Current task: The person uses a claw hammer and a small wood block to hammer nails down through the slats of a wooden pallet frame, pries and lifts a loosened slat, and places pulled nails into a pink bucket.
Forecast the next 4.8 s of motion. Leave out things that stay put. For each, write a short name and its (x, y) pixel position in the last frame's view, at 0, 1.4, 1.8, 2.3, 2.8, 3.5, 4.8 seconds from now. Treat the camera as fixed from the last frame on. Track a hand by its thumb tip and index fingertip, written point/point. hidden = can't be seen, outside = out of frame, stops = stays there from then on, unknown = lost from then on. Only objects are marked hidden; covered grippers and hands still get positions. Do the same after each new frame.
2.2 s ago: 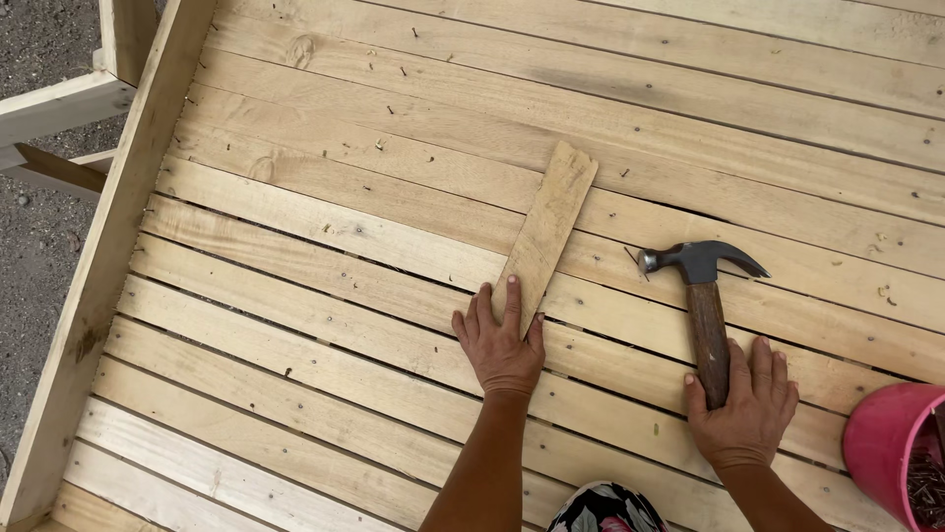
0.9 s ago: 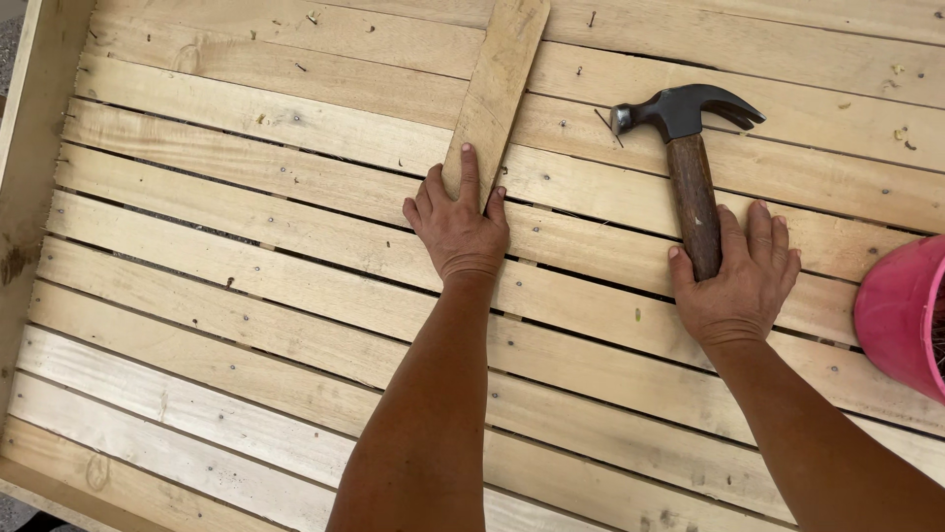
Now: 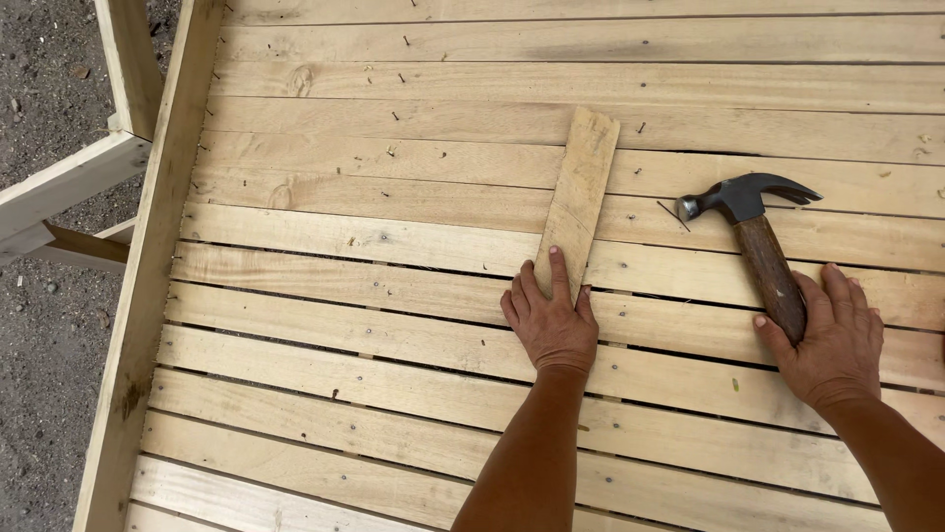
claw hammer with wooden handle: (760, 248) (706, 361) (705, 369) (677, 387) (813, 225) (719, 282) (750, 369)
small wood block: (576, 204) (540, 359) (558, 305) (603, 249) (599, 230) (597, 235) hidden
left hand: (586, 284)/(553, 245) (536, 424)/(517, 374) (585, 297)/(536, 302) (580, 265)/(585, 224) (610, 244)/(598, 202) (613, 246)/(598, 204) (627, 314)/(615, 314)
right hand: (758, 316)/(800, 270) (670, 370)/(671, 372) (670, 381)/(674, 383) (651, 427)/(666, 411) (705, 332)/(736, 324) (673, 372)/(700, 356) (684, 394)/(710, 410)

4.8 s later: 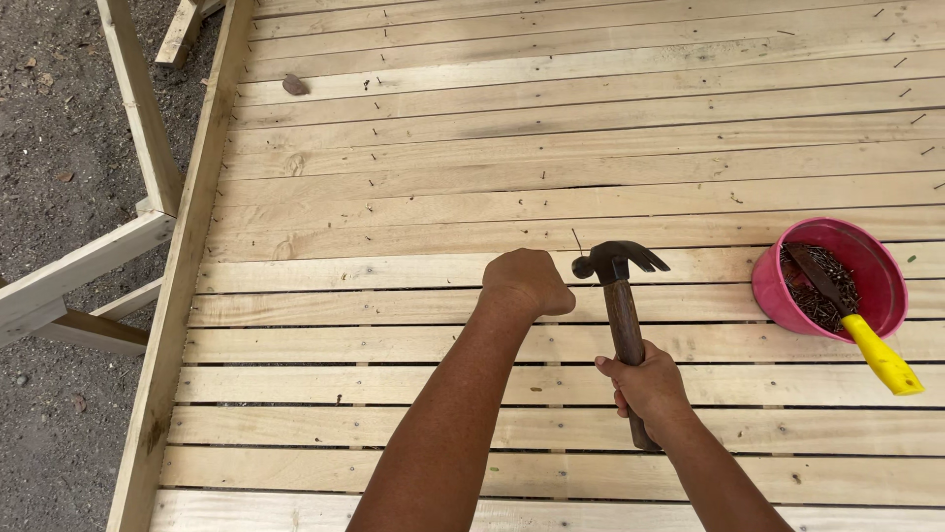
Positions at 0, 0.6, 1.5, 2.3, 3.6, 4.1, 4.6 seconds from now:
claw hammer with wooden handle: (623, 322) (614, 328) (615, 350) (607, 349) (593, 364) (582, 371) (531, 359)
small wood block: hidden (513, 304) (511, 345) (512, 312) (550, 323) (479, 313) (334, 291)
left hand: (546, 304)/(539, 307) (550, 361)/(534, 353) (532, 439)/(528, 377) (528, 368)/(515, 339) (532, 341)/(540, 329) (444, 331)/(477, 299) (297, 309)/(333, 282)
right hand: (597, 359)/(616, 367) (591, 367)/(608, 371) (593, 391)/(610, 394) (585, 385)/(603, 390) (575, 401)/(592, 401) (566, 409)/(580, 406) (512, 393)/(528, 395)

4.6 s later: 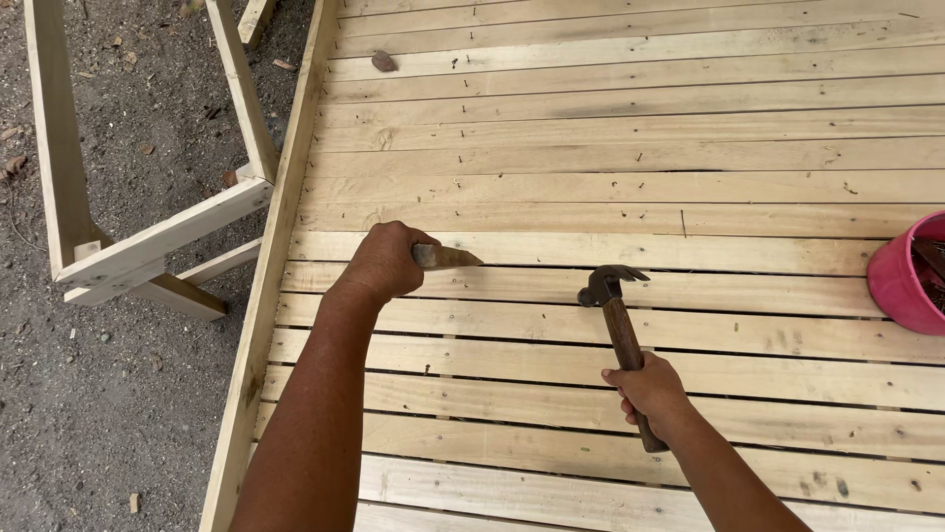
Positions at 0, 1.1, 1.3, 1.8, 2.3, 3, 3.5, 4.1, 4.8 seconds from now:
claw hammer with wooden handle: (623, 340) (591, 326) (569, 287) (532, 246) (582, 255) (558, 275) (561, 295) (587, 317) (674, 341)
small wood block: (442, 257) (462, 255) (472, 240) (471, 237) (489, 249) (491, 276) (484, 330) (480, 326) (614, 291)
left hand: (408, 272)/(439, 249) (435, 267)/(455, 251) (450, 252)/(461, 224) (465, 254)/(443, 165) (474, 242)/(473, 239) (478, 302)/(473, 302) (478, 415)/(485, 374) (494, 417)/(485, 340) (604, 302)/(606, 298)
right hand: (603, 373)/(619, 376) (569, 362)/(586, 365) (549, 333)/(565, 329) (528, 308)/(545, 297) (553, 307)/(571, 316) (541, 320)/(559, 324) (546, 334)/(561, 333) (567, 355)/(584, 358) (651, 377)/(666, 380)

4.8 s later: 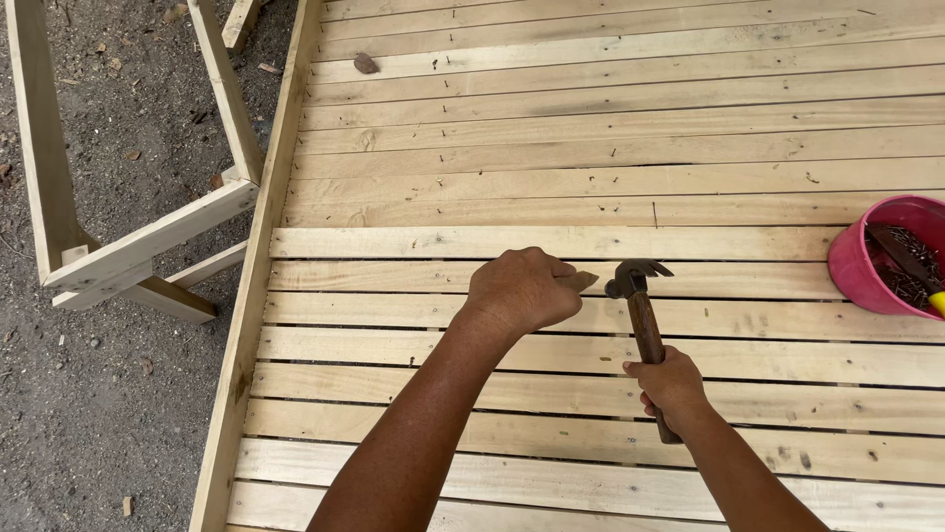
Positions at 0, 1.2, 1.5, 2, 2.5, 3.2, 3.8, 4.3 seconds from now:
claw hammer with wooden handle: (645, 331) (665, 274) (674, 269) (733, 298) (698, 327) (682, 335) (657, 339) (611, 327)
small wood block: (577, 282) (590, 266) (591, 262) (592, 291) (592, 320) (584, 367) (566, 312) (434, 306)
left hand: (568, 293)/(572, 290) (585, 269)/(568, 182) (593, 278)/(564, 183) (593, 300)/(585, 294) (606, 374)/(598, 342) (585, 455)/(600, 401) (528, 331)/(569, 304) (399, 325)/(427, 298)
right hand: (623, 366)/(638, 369) (666, 330)/(685, 332) (660, 335)/(673, 326) (692, 338)/(711, 347) (670, 365)/(689, 372) (657, 374)/(673, 382) (636, 377)/(653, 381) (595, 365)/(613, 368)

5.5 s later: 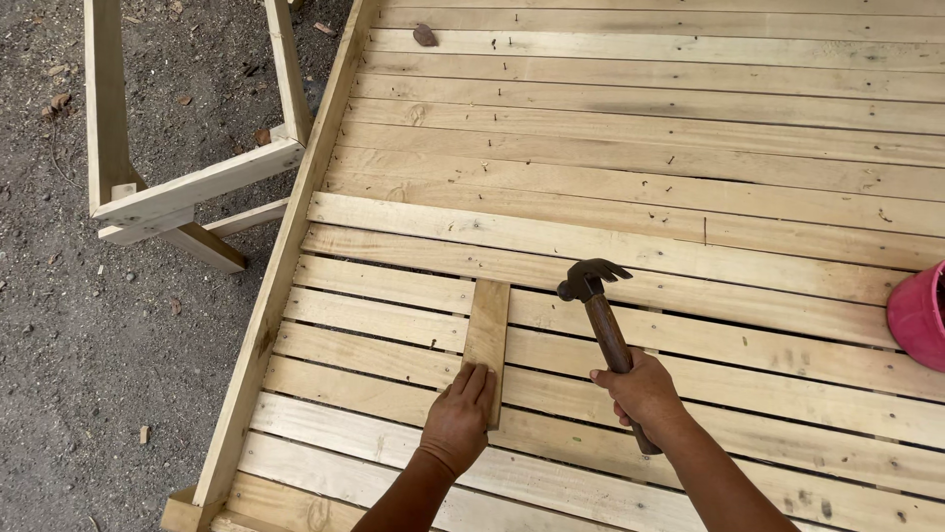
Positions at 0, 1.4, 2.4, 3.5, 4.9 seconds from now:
claw hammer with wooden handle: (608, 337) (707, 367) (718, 343) (731, 236) (712, 283)
small wood block: (486, 346) (619, 274) (640, 218) (632, 229) (630, 241)
left hand: (478, 413)/(490, 370) (583, 288)/(623, 267) (665, 219)/(639, 199) (650, 240)/(629, 216) (649, 265)/(629, 238)
right hand: (591, 374)/(606, 373) (681, 395)/(696, 403) (686, 373)/(700, 381) (705, 298)/(725, 304) (701, 343)/(712, 323)

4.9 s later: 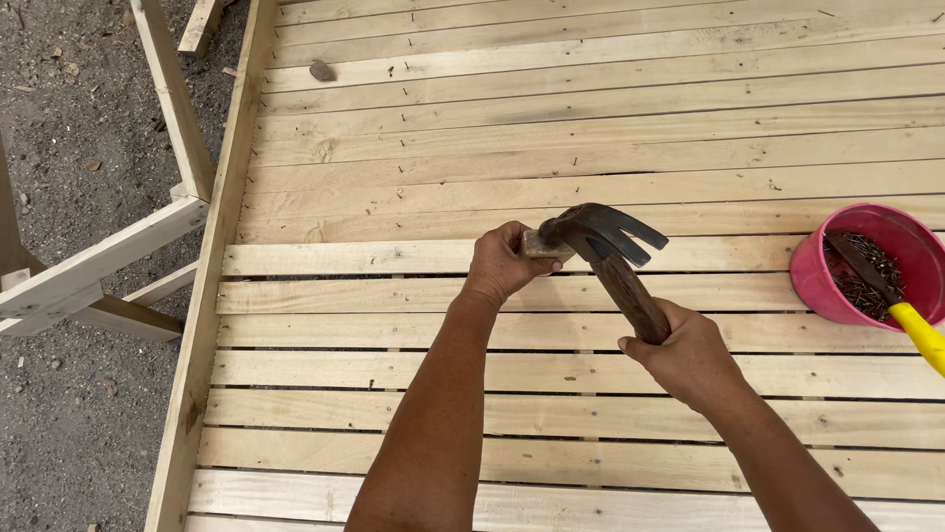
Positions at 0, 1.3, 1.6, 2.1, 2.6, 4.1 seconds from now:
claw hammer with wooden handle: (620, 278) (622, 261) (601, 265) (674, 307) (656, 300) (653, 352)
small wood block: (543, 248) (548, 247) (542, 248) (549, 272) (549, 280) (544, 296)
left hand: (564, 269)/(543, 245) (558, 267)/(541, 241) (556, 271)/(540, 243) (559, 289)/(544, 268) (561, 293)/(548, 274) (553, 310)/(545, 281)
right hand: (619, 338)/(628, 315) (623, 327)/(635, 306) (607, 331)/(621, 324) (651, 359)/(669, 363) (622, 340)/(635, 335) (646, 394)/(655, 388)

